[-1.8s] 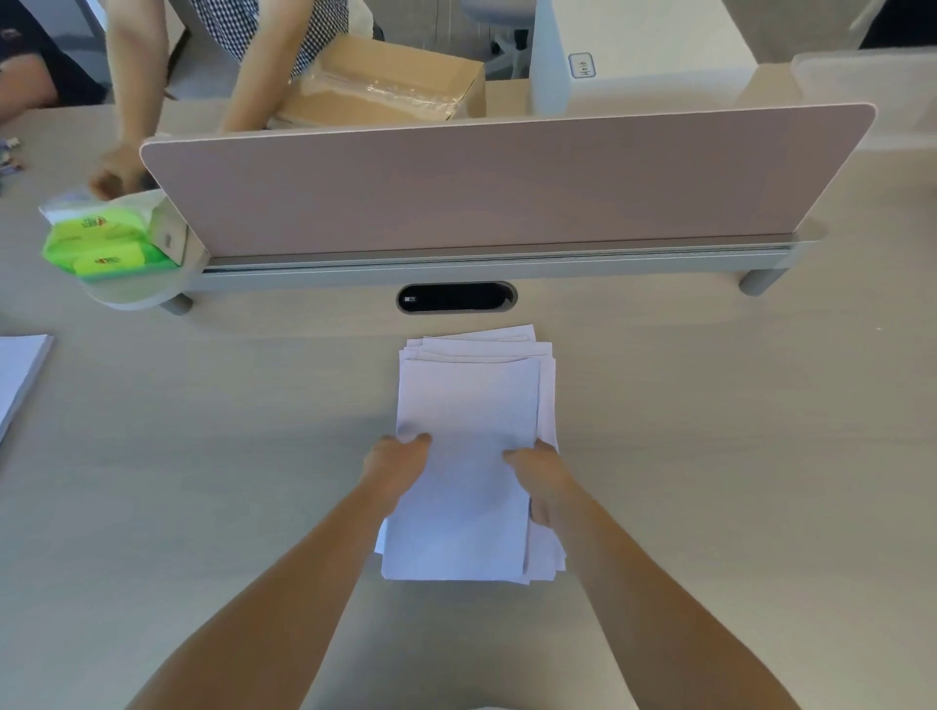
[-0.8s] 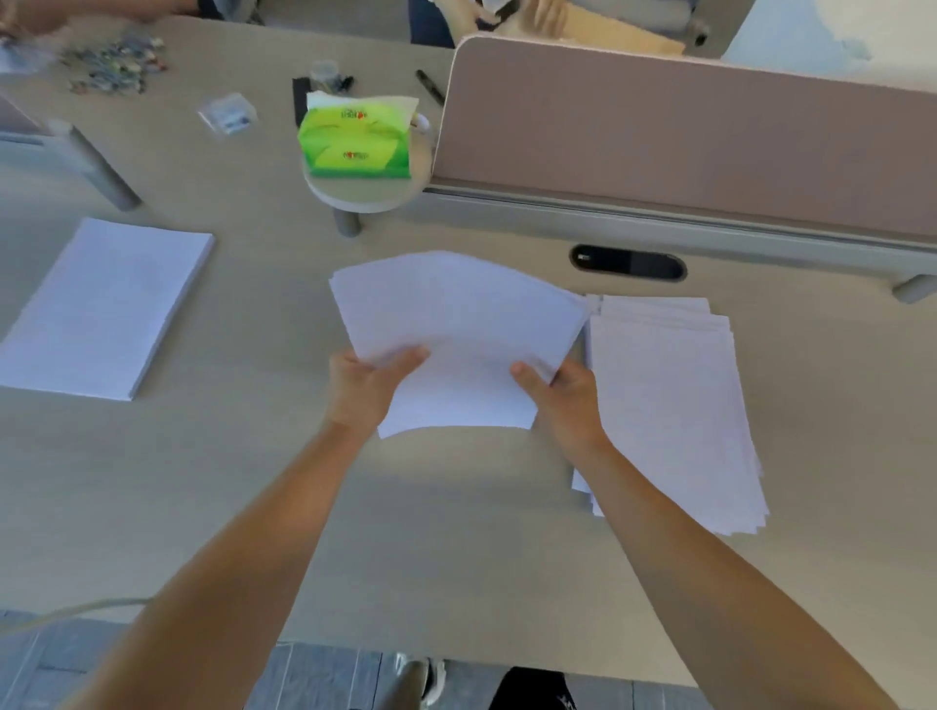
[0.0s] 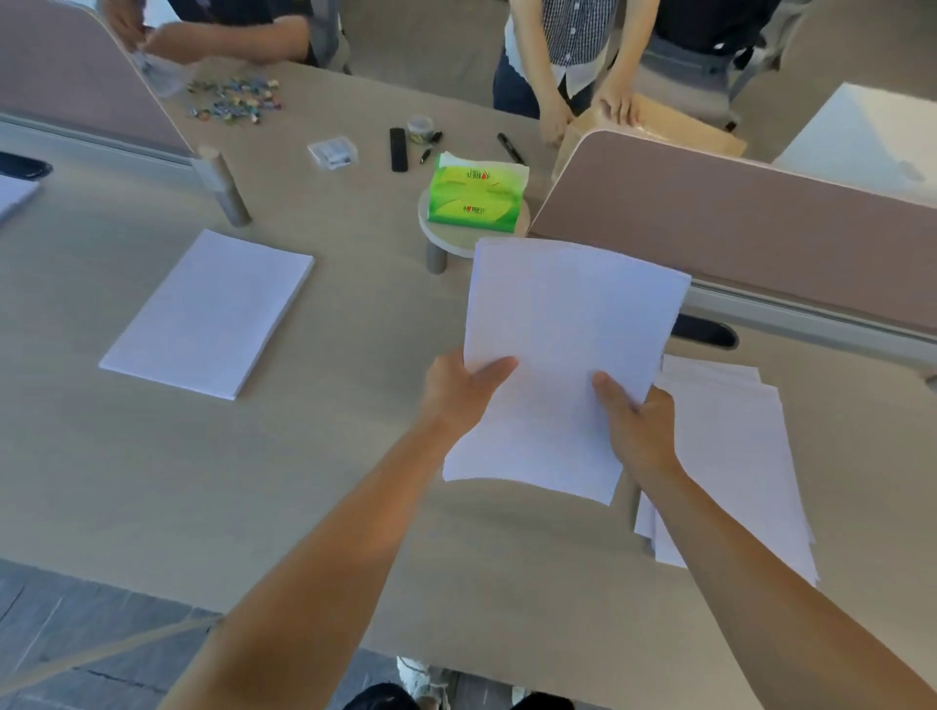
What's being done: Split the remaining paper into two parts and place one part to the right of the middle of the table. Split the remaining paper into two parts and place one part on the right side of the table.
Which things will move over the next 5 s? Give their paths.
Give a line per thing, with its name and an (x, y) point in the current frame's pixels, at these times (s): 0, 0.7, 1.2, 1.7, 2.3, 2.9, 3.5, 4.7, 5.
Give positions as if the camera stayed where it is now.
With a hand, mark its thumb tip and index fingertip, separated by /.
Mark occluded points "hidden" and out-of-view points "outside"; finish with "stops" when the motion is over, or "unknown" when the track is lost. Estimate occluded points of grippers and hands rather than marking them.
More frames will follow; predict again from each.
thin stack of white paper: (553, 369) (490, 291) (483, 302) (387, 365) (386, 366) (372, 352) (367, 347) stops
left hand: (513, 360)/(506, 361) (415, 283)/(406, 302) (413, 293)/(393, 322) (346, 307)/(323, 334) (335, 305)/(311, 328) (346, 313)/(310, 314) (596, 366)/(553, 351) (695, 438)/(674, 458) (690, 443)/(666, 453)
right hand: (598, 373)/(594, 370) (522, 300)/(507, 302) (478, 300)/(478, 321) (409, 319)/(409, 342) (408, 335)/(409, 355) (442, 319)/(444, 353) (706, 420)/(714, 435) (764, 468)/(759, 479) (769, 483)/(774, 487)

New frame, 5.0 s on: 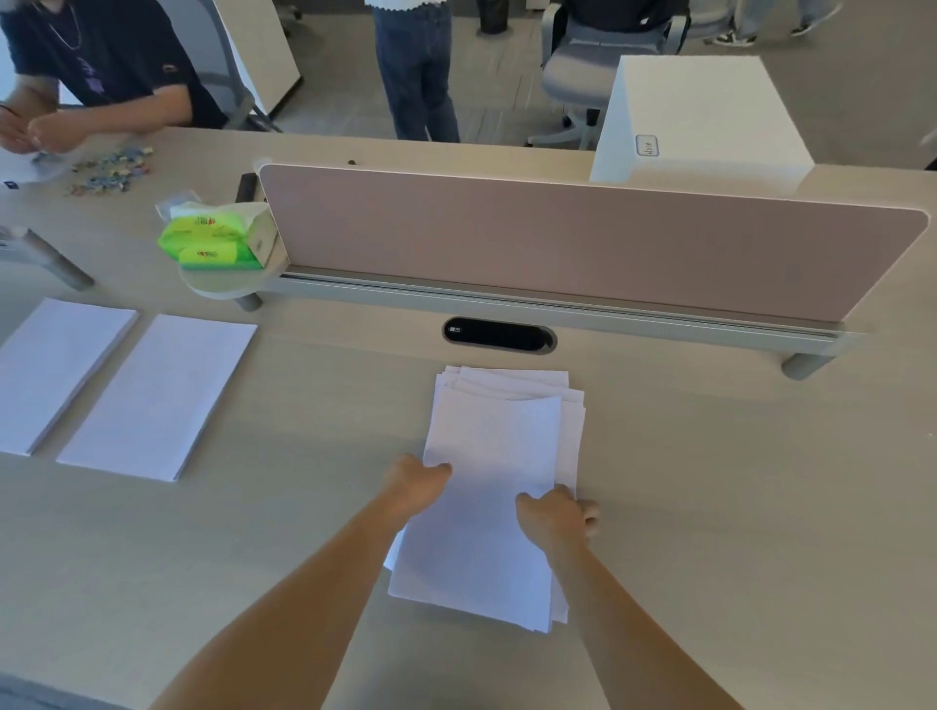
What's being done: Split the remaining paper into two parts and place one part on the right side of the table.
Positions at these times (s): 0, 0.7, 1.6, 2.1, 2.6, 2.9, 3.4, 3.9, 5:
neat stack of white paper: (480, 505) (494, 503) (489, 509) (501, 510) (550, 502) (525, 493) (377, 486) (376, 464) (528, 503)
uneven pile of white paper: (489, 493) (489, 493) (489, 493) (489, 493) (475, 482) (472, 477) (334, 475) (305, 477) (305, 477)
left hand: (445, 465)/(429, 477) (470, 477)/(449, 481) (443, 467)/(425, 479) (452, 466)/(424, 476) (448, 465)/(420, 460) (437, 458)/(437, 457) (304, 457)/(284, 450) (302, 429)/(279, 416) (483, 490)/(465, 448)
right hand: (528, 504)/(549, 506) (526, 491)/(546, 504) (537, 498)/(545, 488) (540, 493)/(542, 492) (603, 501)/(599, 491) (570, 482)/(568, 475) (417, 465)/(422, 463) (412, 454)/(414, 443) (577, 509)/(587, 492)

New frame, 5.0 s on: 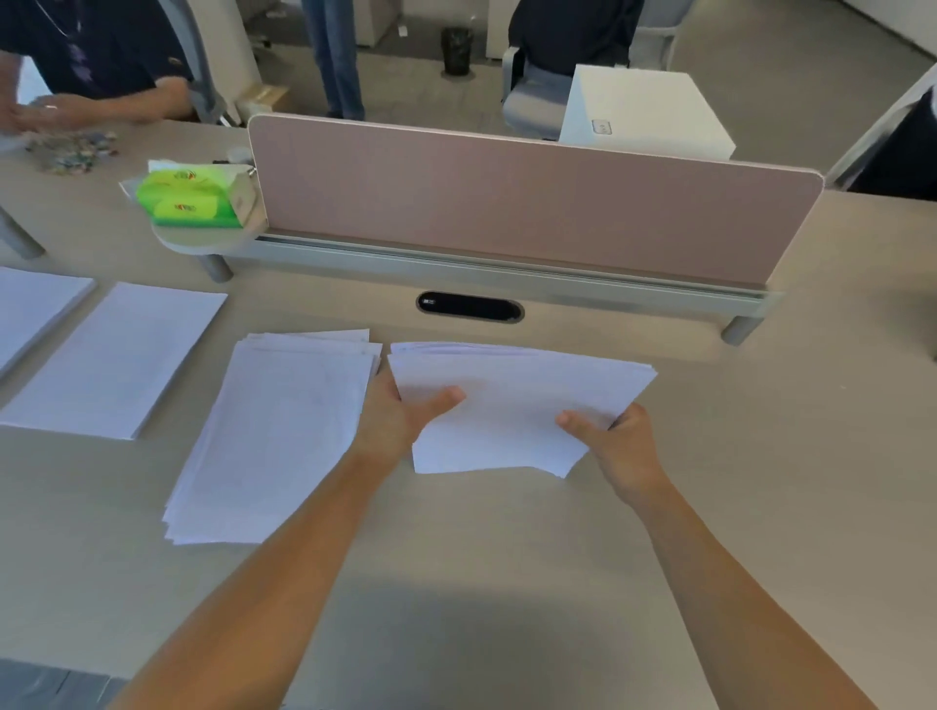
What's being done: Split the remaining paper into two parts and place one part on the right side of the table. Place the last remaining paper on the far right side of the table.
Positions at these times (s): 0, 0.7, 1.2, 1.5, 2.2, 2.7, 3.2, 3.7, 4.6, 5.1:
neat stack of white paper: (509, 407) (524, 394) (523, 392) (529, 398) (505, 336) (505, 396) (493, 368) (475, 402) stops
left hand: (469, 387)/(450, 361) (472, 395)/(464, 377) (477, 406)/(470, 377) (446, 420)/(447, 405) (422, 367)/(412, 380) (391, 382)/(416, 377) (419, 374)/(407, 387) (415, 396)/(408, 404) (342, 378)/(330, 376) (239, 415)/(217, 414)
right hand: (554, 414)/(563, 396) (558, 391)/(564, 376) (561, 395)/(567, 382) (581, 416)/(581, 402) (564, 346)/(566, 358) (563, 394)/(567, 402) (544, 362)/(559, 376) (528, 390)/(543, 403) (456, 373)/(461, 387) (320, 414)/(329, 428)

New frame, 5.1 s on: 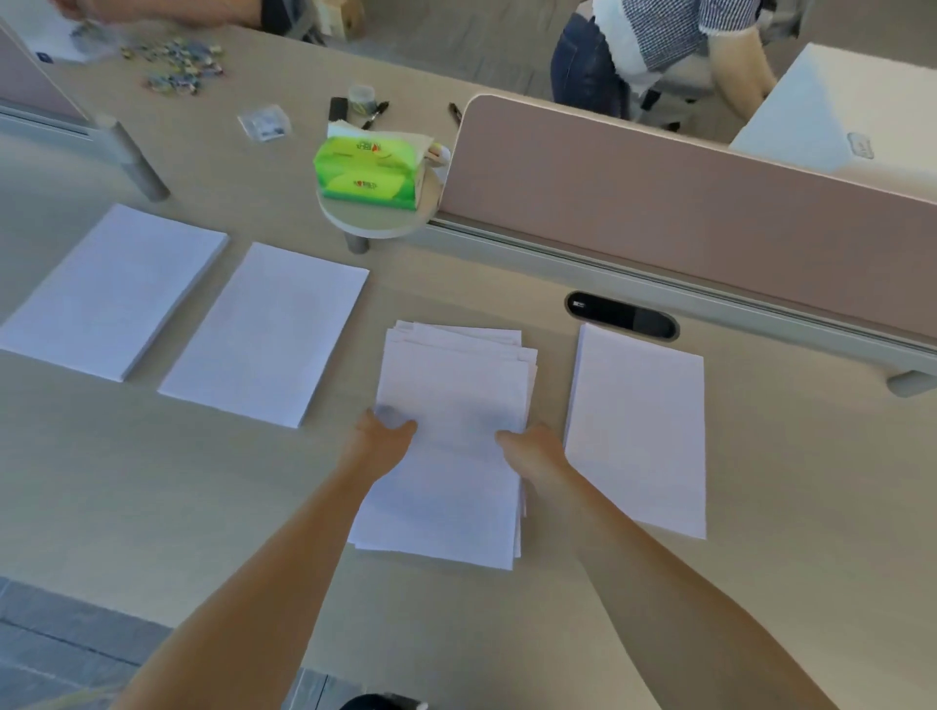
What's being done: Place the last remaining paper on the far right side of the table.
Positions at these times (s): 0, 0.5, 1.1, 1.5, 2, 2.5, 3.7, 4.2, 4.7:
neat stack of white paper: hidden hidden hidden hidden (422, 446) (437, 445) (495, 403) (918, 505) outside
left hand: (414, 424)/(381, 413) (404, 426)/(383, 417) (400, 433)/(386, 426) (399, 431)/(375, 419) (403, 431)/(377, 418) (407, 434)/(377, 422) (452, 409)/(438, 399) (849, 508)/(829, 485) outside
right hand: (499, 435)/(503, 448) (473, 422)/(494, 427) (485, 432)/(515, 404) (479, 422)/(498, 418) (458, 422)/(483, 410) (473, 418)/(509, 407) (546, 413)/(543, 409) outside outside

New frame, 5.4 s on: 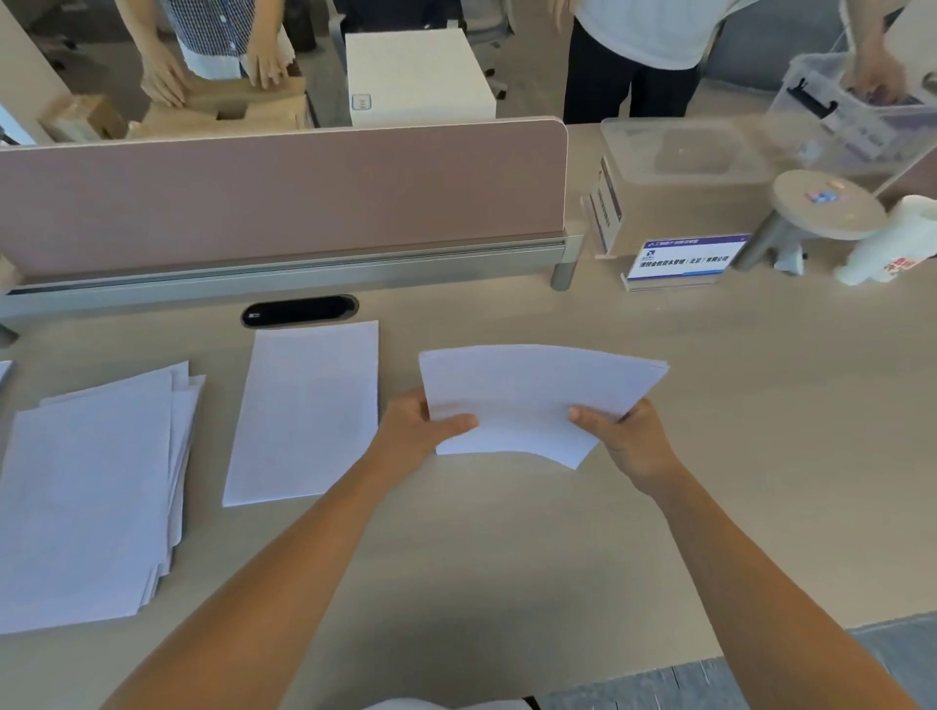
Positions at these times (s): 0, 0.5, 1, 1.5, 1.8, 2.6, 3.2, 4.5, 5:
neat stack of white paper: (530, 400) (537, 406) (558, 409) (525, 380) (519, 406) (585, 400) (608, 297) (623, 395) (619, 388)
left hand: (478, 419)/(470, 391) (477, 417)/(464, 405) (458, 437)/(448, 401) (461, 389)/(446, 375) (467, 403)/(455, 379) (492, 338)/(494, 376) (556, 304)/(552, 335) (576, 353)/(566, 371) (589, 351)/(560, 371)
right hand: (568, 412)/(571, 390) (573, 404)/(579, 382) (610, 411)/(626, 438) (576, 411)/(594, 437) (562, 426)/(570, 418) (681, 334)/(657, 338) (679, 305)/(677, 302) (686, 342)/(679, 371) (676, 339)/(686, 351)

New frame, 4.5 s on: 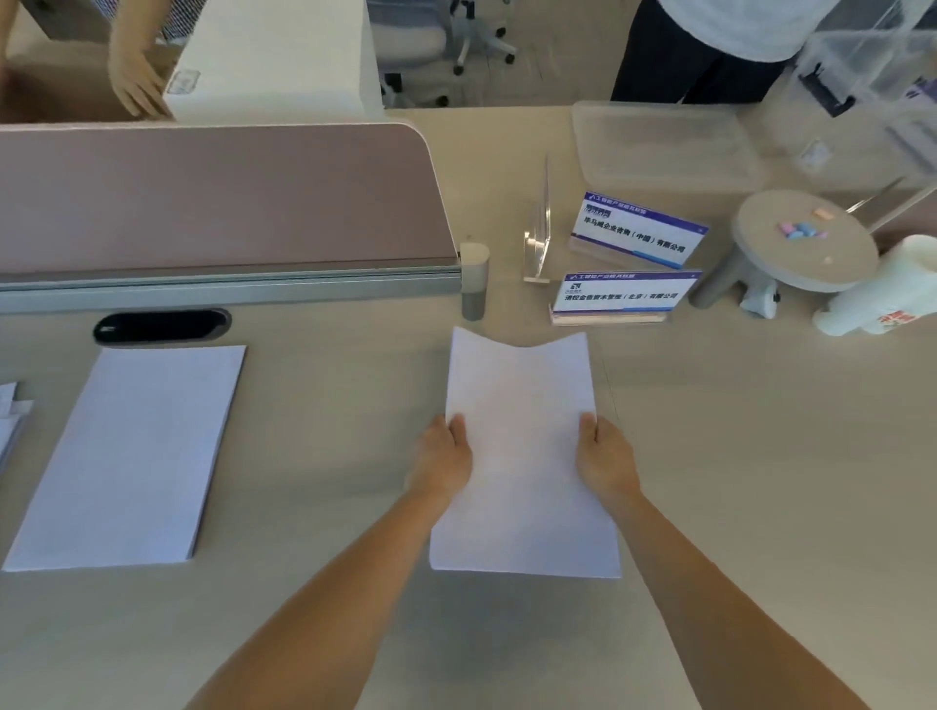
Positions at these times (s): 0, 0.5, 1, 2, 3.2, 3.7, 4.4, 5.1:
neat stack of white paper: (523, 457) (528, 442) (548, 402) stops
left hand: (453, 413)/(447, 428) (479, 407)/(450, 422) (315, 441)/(314, 477) outside outside outside outside outside
right hand: (590, 410)/(579, 444) (589, 398)/(606, 409) (431, 368)/(465, 415) outside outside outside outside (43, 552)/(20, 512)

